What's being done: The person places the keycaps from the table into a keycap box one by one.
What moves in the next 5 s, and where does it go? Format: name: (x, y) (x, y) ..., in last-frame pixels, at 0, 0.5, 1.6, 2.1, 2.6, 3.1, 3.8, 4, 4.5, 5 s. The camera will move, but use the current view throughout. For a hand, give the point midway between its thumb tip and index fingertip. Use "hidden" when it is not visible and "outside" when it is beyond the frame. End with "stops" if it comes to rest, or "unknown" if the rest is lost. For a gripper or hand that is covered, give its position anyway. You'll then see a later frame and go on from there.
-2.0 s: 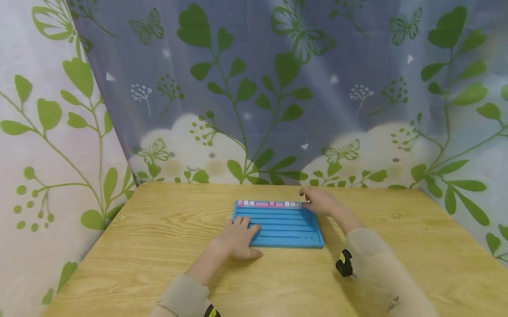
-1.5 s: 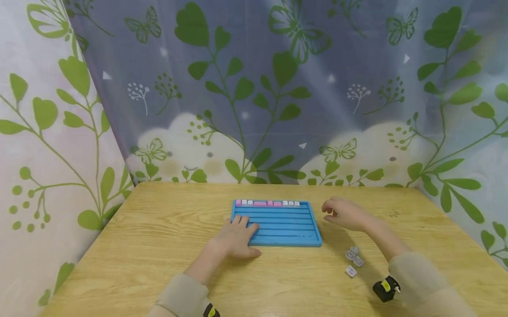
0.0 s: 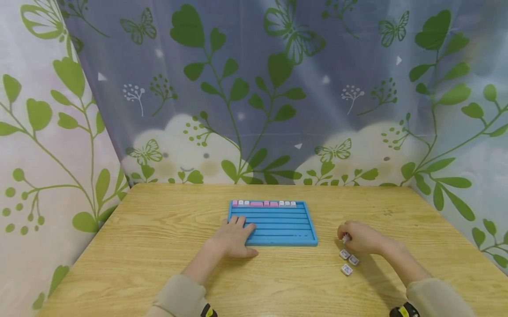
white keycap: (346, 238) (336, 229) (327, 228) (323, 227) (318, 204) (308, 201) (301, 202) stops
right hand: (337, 236) (328, 226) (320, 226) (317, 222) (311, 203) (303, 199) (297, 199) stops

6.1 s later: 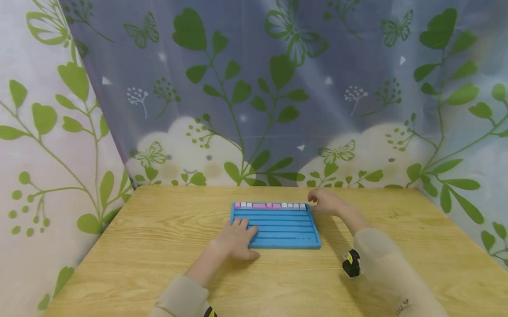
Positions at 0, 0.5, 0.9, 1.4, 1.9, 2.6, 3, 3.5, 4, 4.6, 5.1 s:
white keycap: (348, 257) (348, 257) (349, 259) (341, 246) (334, 233) (294, 218) (291, 219) (283, 209) (273, 203) (259, 205) (252, 207)
right hand: (308, 203) (326, 221) (337, 251) (338, 248) (325, 233) (290, 219) (286, 219) (280, 209) (269, 203) (255, 205) (249, 205)

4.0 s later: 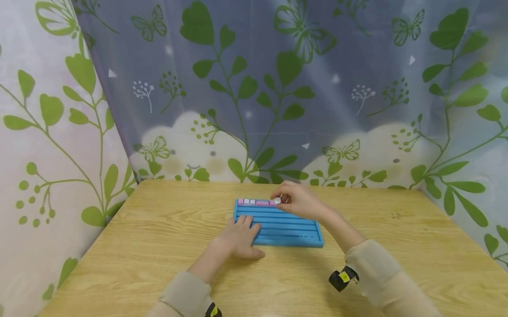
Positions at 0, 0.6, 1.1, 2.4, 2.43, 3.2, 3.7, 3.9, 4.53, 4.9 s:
white keycap: (278, 201) (263, 203) (255, 204) (240, 207) stops
right hand: (273, 201) (259, 202) (253, 202) (239, 204) (239, 204) (238, 204) (238, 204) (238, 203) (245, 196) (275, 190)

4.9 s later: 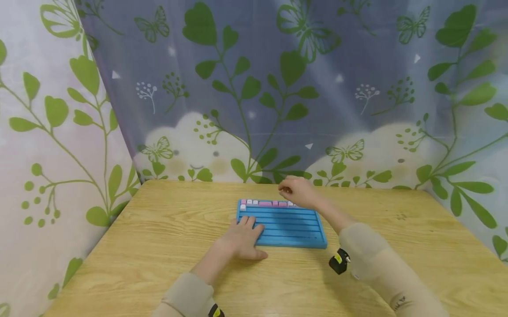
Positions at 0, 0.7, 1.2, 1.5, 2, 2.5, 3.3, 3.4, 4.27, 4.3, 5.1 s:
white keycap: (365, 264) (365, 264) (359, 256) (352, 240) (315, 211) (297, 206) (283, 207) (278, 207) (257, 205) (256, 205) (249, 207)
right hand: (278, 191) (350, 249) (356, 250) (344, 238) (309, 211) (291, 206) (274, 208) (272, 209) (254, 202) (254, 202) (247, 204)

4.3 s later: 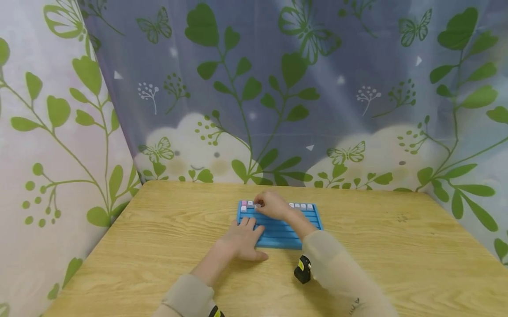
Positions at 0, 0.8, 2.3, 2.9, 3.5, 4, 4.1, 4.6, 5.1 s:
right hand: (255, 203) (248, 205) (247, 204) (269, 199) (299, 209) (329, 225) (334, 230) (346, 262) (349, 271)

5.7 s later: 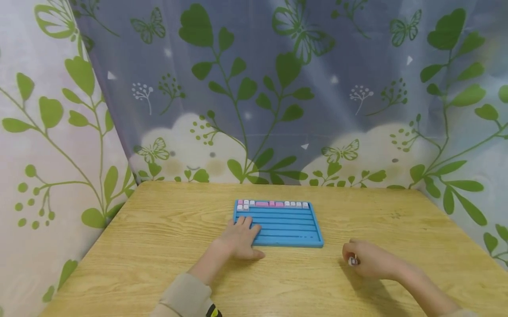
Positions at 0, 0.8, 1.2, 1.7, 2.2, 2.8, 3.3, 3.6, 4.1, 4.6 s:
white keycap: (352, 261) (334, 236) (322, 230) (312, 227) (304, 223) (296, 212) (290, 210) (281, 207) (270, 203) (258, 204)
right hand: (342, 258) (326, 234) (316, 228) (305, 225) (296, 224) (290, 212) (284, 209) (277, 205) (266, 201) (255, 202)

